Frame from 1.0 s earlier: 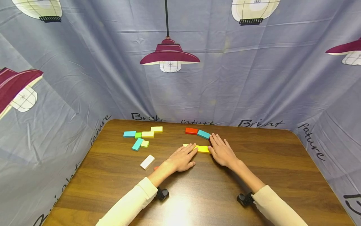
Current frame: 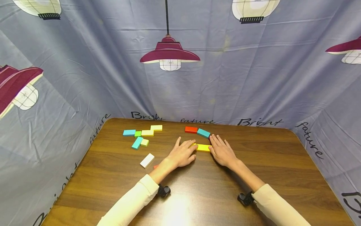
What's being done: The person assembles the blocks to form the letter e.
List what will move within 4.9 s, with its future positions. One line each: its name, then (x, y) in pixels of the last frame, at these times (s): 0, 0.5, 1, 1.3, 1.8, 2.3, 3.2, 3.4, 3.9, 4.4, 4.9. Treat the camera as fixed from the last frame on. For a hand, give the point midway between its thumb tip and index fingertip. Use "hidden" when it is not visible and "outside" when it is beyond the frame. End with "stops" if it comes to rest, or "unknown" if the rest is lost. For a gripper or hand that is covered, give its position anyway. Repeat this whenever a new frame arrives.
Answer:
pale yellow rectangular block: (147, 161) (148, 160) (149, 158) (158, 148) (171, 134) (177, 130) stops
left hand: (199, 151) (163, 147) (155, 158) (164, 148) (176, 134) (182, 130) (185, 129) (185, 130) (185, 130) (174, 126) (150, 133)

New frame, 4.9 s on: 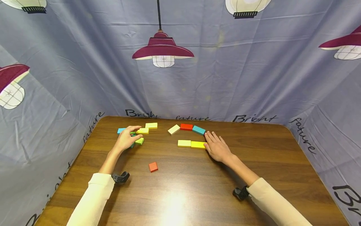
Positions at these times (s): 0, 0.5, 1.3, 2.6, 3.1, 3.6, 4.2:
teal rectangular block: (133, 144) (132, 140) (134, 142) (165, 139) (167, 139) stops
left hand: (144, 131) (136, 138) (137, 142) (169, 140) (170, 140) stops

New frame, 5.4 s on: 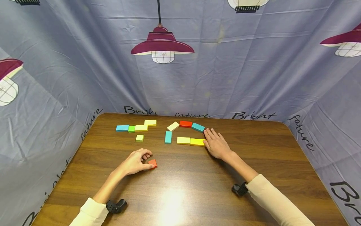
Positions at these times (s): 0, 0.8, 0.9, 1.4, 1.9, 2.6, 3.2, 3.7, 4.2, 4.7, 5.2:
red square block: (153, 164) (154, 163) (154, 161) (169, 141) (175, 137) stops
left hand: (156, 162) (154, 165) (154, 163) (170, 143) (177, 139) (175, 139) (175, 140) (175, 139) (153, 130) (143, 127) (145, 128)

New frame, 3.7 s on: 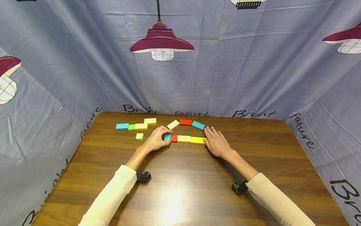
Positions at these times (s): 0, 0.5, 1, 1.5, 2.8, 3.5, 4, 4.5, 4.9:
pale yellow rectangular block: (141, 126) (141, 126) (141, 126) (141, 127) (142, 131) (154, 136) (164, 146) (167, 148) (167, 148)
left hand: (175, 137) (153, 129) (143, 126) (145, 127) (145, 131) (158, 137) (168, 147) stops

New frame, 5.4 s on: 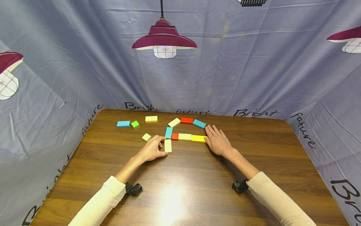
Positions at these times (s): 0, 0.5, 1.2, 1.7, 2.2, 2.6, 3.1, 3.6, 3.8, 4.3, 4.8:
pale yellow rectangular block: (151, 119) (151, 119) (151, 119) (151, 119) (151, 119) (151, 119) (151, 119) (152, 118) (151, 118) (154, 119) (161, 135)
left hand: (170, 147) (170, 147) (161, 139) (146, 133) (152, 123) (155, 120) (155, 120) (154, 120) (154, 120) (156, 121) (164, 136)

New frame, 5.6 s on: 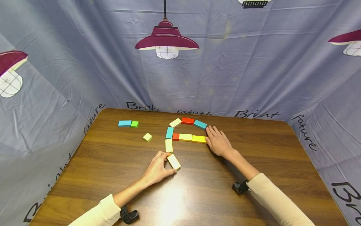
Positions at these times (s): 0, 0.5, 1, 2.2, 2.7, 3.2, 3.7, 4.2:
left hand: (177, 163) (177, 162) (177, 162) (176, 162) (176, 163) (177, 162) (178, 162) (156, 137)

